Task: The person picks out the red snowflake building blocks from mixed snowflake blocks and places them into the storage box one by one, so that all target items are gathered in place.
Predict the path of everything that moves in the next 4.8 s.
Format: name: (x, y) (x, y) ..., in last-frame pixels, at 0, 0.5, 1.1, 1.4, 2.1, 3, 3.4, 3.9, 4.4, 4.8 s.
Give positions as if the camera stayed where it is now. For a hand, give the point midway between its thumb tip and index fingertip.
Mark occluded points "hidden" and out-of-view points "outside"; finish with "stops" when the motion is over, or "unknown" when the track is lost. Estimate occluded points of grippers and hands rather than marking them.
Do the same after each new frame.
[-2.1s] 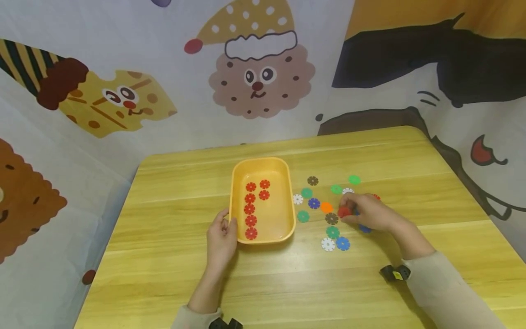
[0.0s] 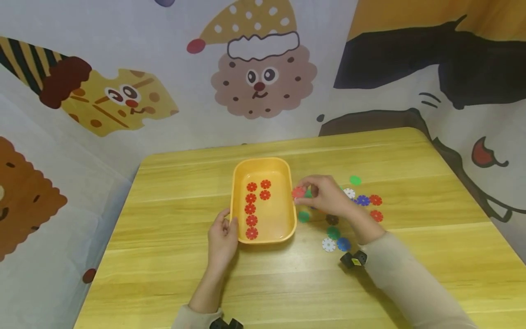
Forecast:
red snowflake block: (298, 193) (284, 193) (269, 193) (265, 195) (264, 202) (265, 205) stops
right hand: (296, 197) (283, 197) (268, 197) (263, 199) (264, 204) (259, 205) (260, 211) (280, 189) (304, 192) (318, 189)

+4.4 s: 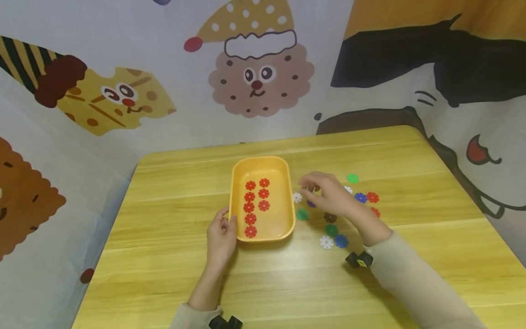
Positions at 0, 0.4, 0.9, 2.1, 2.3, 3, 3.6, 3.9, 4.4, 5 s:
red snowflake block: (372, 197) (372, 197) (372, 197) (372, 197) (373, 196) (375, 196) (379, 194) (378, 194) (365, 188) (341, 187)
right hand: (301, 190) (316, 187) (336, 183) (367, 195) (368, 198) (374, 197) (377, 195) (375, 198) (363, 189) (340, 189)

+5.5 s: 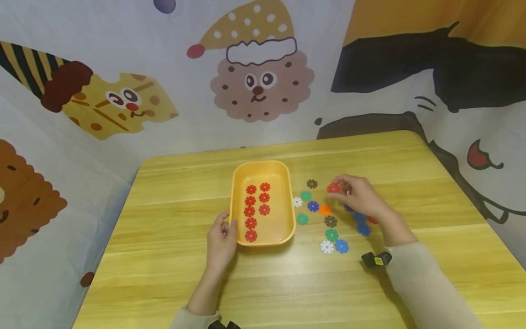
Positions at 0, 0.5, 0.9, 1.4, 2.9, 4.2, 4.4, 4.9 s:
red snowflake block: (334, 188) (324, 188) (316, 189) (305, 191) (265, 205) (266, 220) stops
right hand: (332, 191) (322, 192) (313, 192) (302, 194) (262, 208) (268, 200) (277, 193) (299, 190)

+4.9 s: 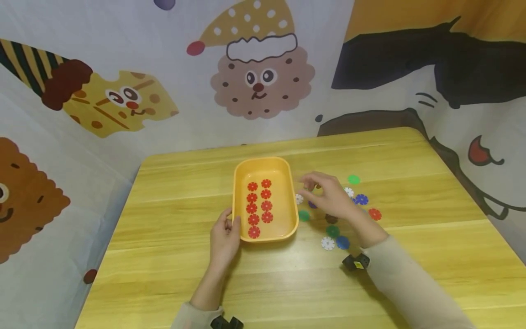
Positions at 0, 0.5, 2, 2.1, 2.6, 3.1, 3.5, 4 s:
right hand: (300, 188) (317, 189) (360, 200) (362, 202) (370, 208) (376, 213) stops

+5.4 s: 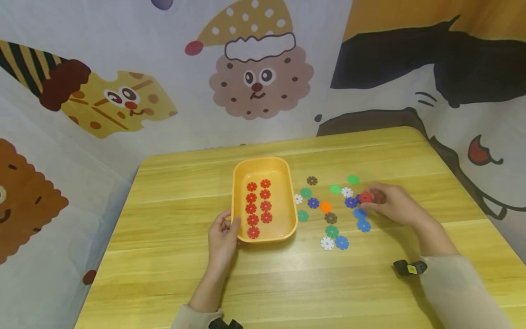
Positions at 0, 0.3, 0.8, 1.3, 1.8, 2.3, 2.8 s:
red snowflake block: (367, 197) (353, 196) (326, 195) (305, 201) (292, 206) (278, 208) (269, 219)
right hand: (364, 202) (352, 200) (324, 199) (302, 206) (291, 210) (276, 212) (269, 226)

